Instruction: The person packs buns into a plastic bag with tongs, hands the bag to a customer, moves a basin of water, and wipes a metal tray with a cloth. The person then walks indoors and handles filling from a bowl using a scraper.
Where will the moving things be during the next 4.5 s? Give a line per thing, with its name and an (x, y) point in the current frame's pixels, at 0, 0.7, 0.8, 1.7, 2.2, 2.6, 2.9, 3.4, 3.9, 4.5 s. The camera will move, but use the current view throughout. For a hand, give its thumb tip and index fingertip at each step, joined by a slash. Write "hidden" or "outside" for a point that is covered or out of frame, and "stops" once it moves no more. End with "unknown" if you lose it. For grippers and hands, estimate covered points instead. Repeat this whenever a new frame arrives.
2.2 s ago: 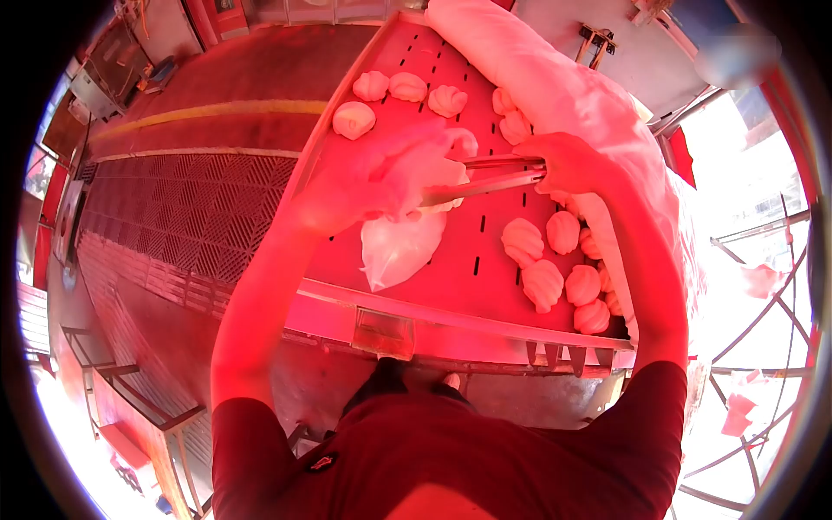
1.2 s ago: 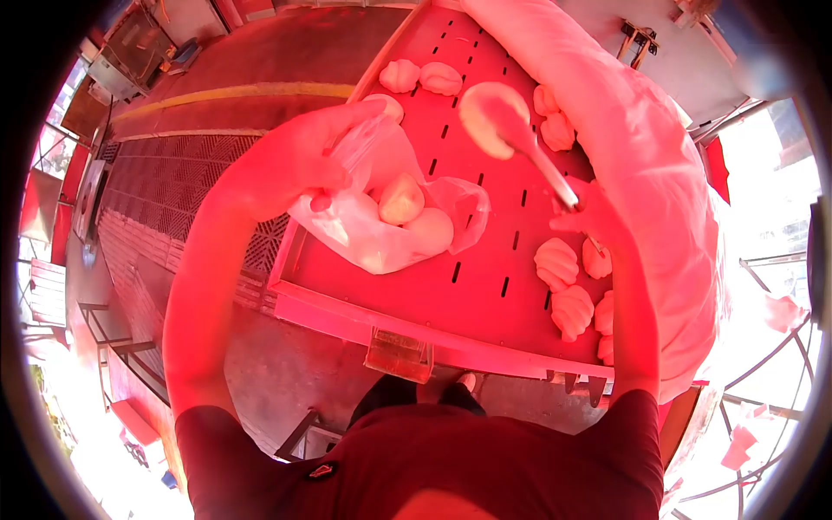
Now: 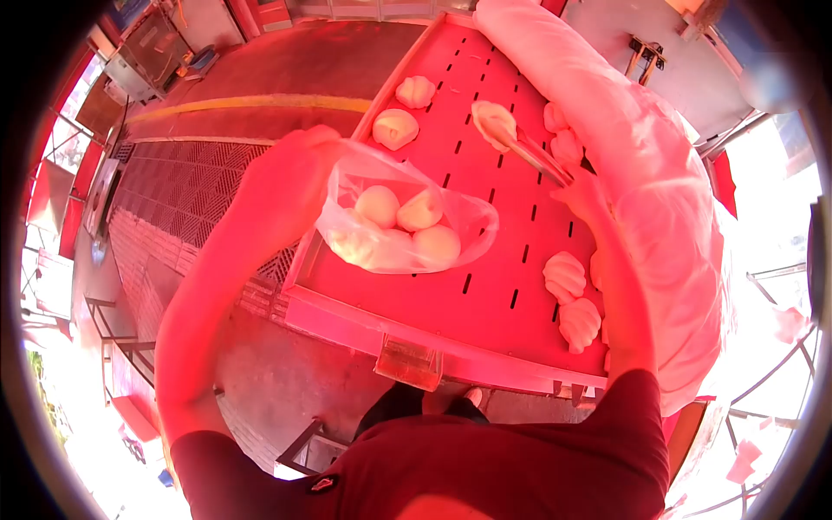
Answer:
metal tongs: (530, 153) (448, 168) (508, 139) (744, 184) (467, 489) (538, 333) hidden hidden hidden (538, 324)
clear plastic bag: (400, 218) (384, 218) (381, 221) (270, 515) outside outside outside outside hidden hidden
twisted steamed bun: (376, 207) (372, 218) (369, 231) hidden hidden hidden hidden hidden hidden hidden
twisted steamed bun: (494, 123) (337, 180) (335, 189) hidden hidden hidden hidden hidden hidden hidden
white quilt: (630, 162) (630, 162) (630, 162) (687, 244) (319, 370) stops
left hand: (308, 188)/(336, 153) (291, 177)/(308, 152) (307, 181)/(320, 157) outside outside unknown
right hand: (555, 191)/(562, 169) (464, 209)/(476, 195) (476, 181)/(484, 169) (712, 198)/(714, 189) (522, 469)/(515, 435) (486, 376)/(485, 345) (374, 403)/(360, 380) (355, 421)/(341, 402) unknown

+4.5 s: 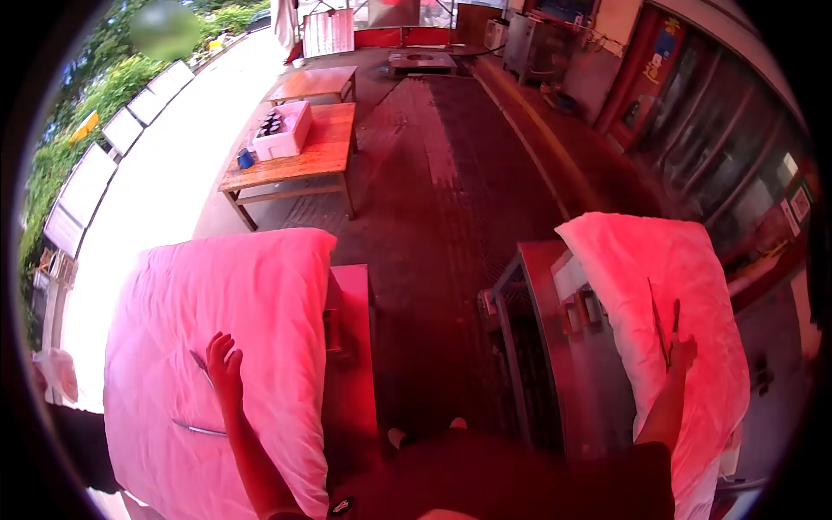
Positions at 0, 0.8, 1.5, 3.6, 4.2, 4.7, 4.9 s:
metal tongs: (667, 328) (669, 296) (621, 211) hidden hidden hidden hidden
left hand: (235, 353)/(225, 336) (430, 323)/(429, 311) (449, 188)/(447, 192) (525, 83)/(523, 84) (553, 87)/(549, 88) (551, 91)/(553, 94) (545, 90)/(548, 92)
right hand: (671, 333)/(689, 338) (658, 314)/(673, 306) (485, 263)/(490, 270) (575, 89)/(576, 94) (578, 101)/(580, 109) (578, 105)/(576, 107) (574, 96)/(571, 100)

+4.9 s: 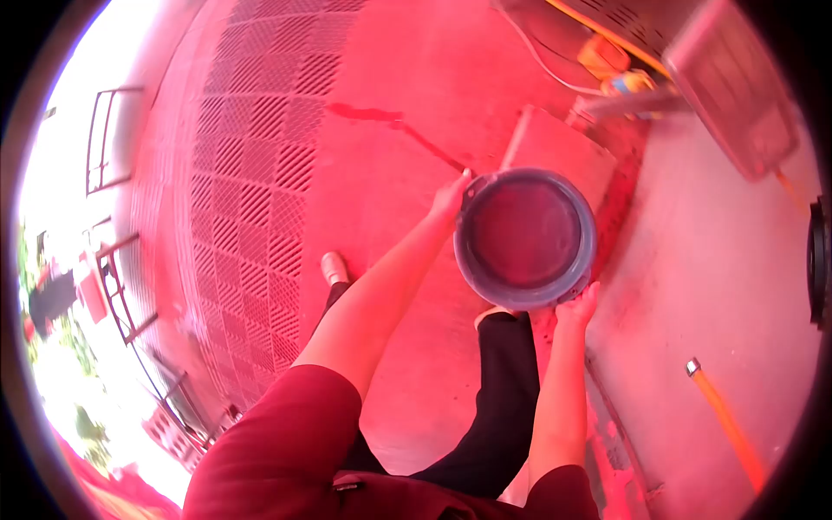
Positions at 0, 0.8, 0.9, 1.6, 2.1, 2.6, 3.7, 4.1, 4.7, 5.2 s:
blue plastic basin: (524, 238) (112, 249) (90, 233) hidden hidden hidden hidden hidden hidden hidden
left hand: (464, 171)/(471, 190) (94, 292)/(109, 290) (79, 283)/(93, 279) (54, 139)/(62, 130) unknown
right hand: (600, 281)/(581, 268) (109, 153)/(133, 167) (81, 142)/(100, 155) unknown

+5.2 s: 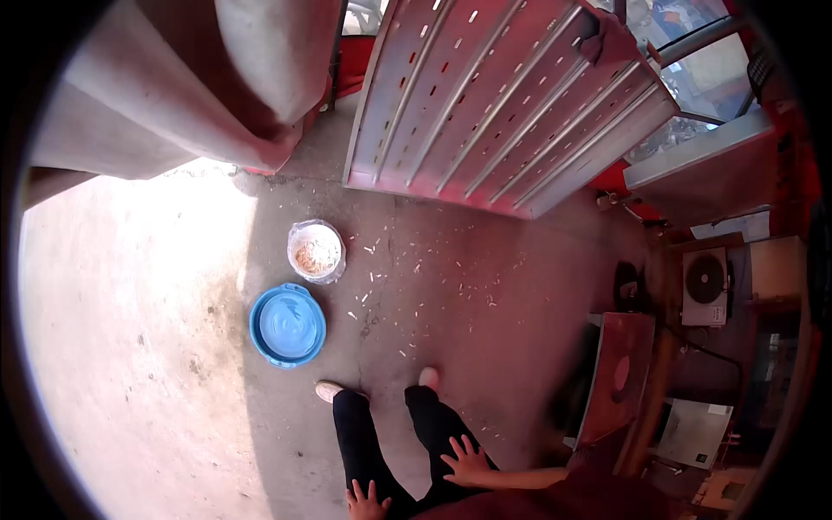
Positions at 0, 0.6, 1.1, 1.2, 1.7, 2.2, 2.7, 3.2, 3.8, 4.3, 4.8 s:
maroon cloth: (603, 42) (603, 42) (603, 42) (603, 42) (641, 106) (576, 399) outside (610, 515) outside (642, 515) (661, 478)
left hand: (394, 504)/(368, 480) (467, 479)/(460, 466) (546, 251)/(546, 236) (603, 131)/(611, 113) (670, 128)/(668, 123) (615, 376)/(598, 380) (571, 493)/(557, 492) outside outside outside (672, 479)/(670, 480)
right hand: (447, 478)/(444, 456) (525, 442)/(518, 428) (541, 399)/(535, 395) (547, 382)/(541, 383) (586, 339)/(567, 342) (609, 436)/(607, 422) outside outside outside outside (651, 517)/(651, 516)

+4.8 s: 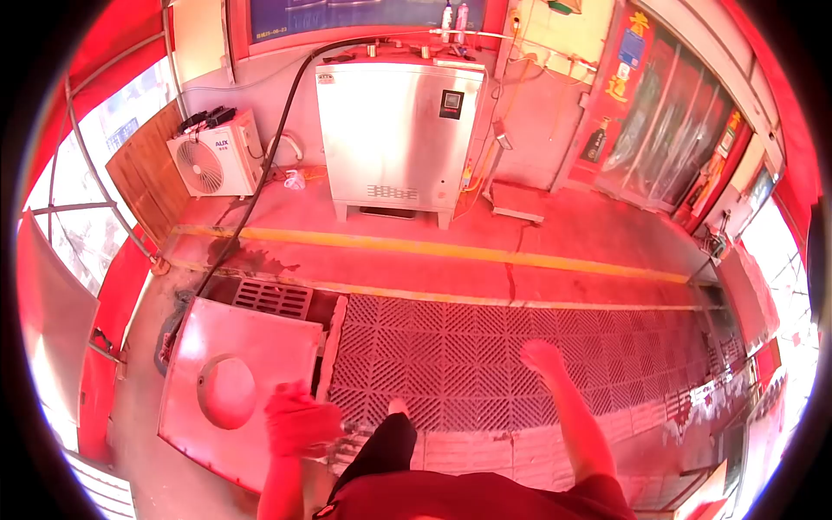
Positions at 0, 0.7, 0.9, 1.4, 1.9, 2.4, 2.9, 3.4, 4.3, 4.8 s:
maroon cloth: (303, 421) (440, 178) (429, 160) (487, 124) (558, 138) (613, 120) (642, 136) (656, 142) (654, 132) (640, 124)
clear plastic curtain strip: (646, 117) (646, 117) (646, 117) (646, 117) (646, 117) (646, 117) (646, 117) (646, 117) (632, 106) (635, 132)
left hand: (296, 393)/(300, 400) (462, 176)/(453, 171) (452, 151)/(447, 154) (503, 125)/(499, 127) (572, 139)/(574, 142) (628, 116)/(630, 119) (663, 143)/(664, 145) (668, 143)/(669, 145) (651, 122)/(650, 119) (628, 109)/(624, 106)
right hand: (527, 356)/(525, 351) (508, 266)/(509, 268) (502, 230)/(502, 231) (512, 210)/(512, 211) (572, 283)/(570, 284) (617, 136)/(614, 133) (664, 172)/(663, 175) (683, 168)/(682, 169) (665, 137)/(663, 137) (657, 149)/(656, 152)

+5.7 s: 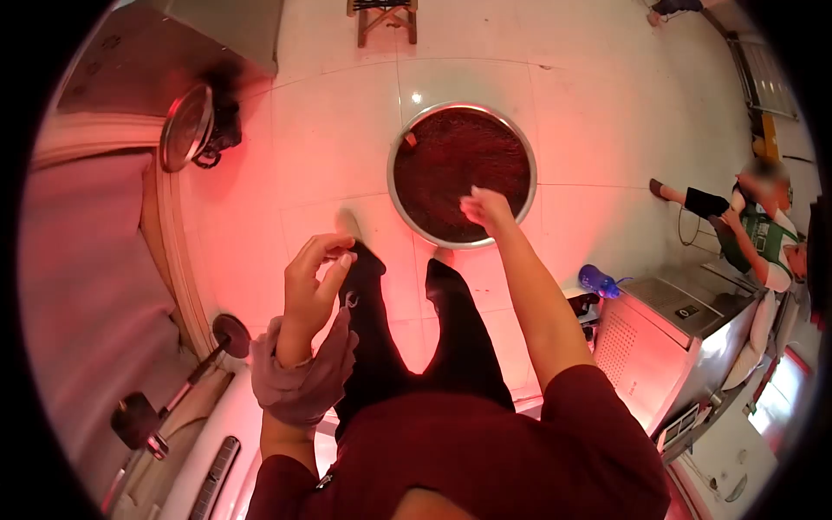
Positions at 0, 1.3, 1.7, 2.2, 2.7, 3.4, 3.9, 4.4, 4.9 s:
maroon cloth: (303, 373) (337, 177) (381, 220) (323, 129) (298, 110) (271, 87) (286, 86) (306, 88) (284, 91)
wooden-handled scraper: (412, 140) (453, 187) (487, 188) (510, 173) (480, 150) (446, 144) (480, 114) (496, 149) (484, 129)
left hand: (346, 256)/(349, 241) (408, 175)/(411, 171) (476, 193)/(473, 197) (493, 173)/(491, 183) (466, 149)/(442, 159) (435, 135)/(408, 142) (463, 122)/(453, 134) (457, 173)/(452, 158) (446, 156)/(442, 145)
right hand: (474, 190)/(469, 194) (453, 190)/(444, 191) (484, 198)/(471, 197) (525, 158)/(504, 150) (506, 135)/(486, 132) (507, 136)/(495, 136) (537, 155)/(508, 143) (513, 131)/(507, 132) (550, 151)/(531, 163)

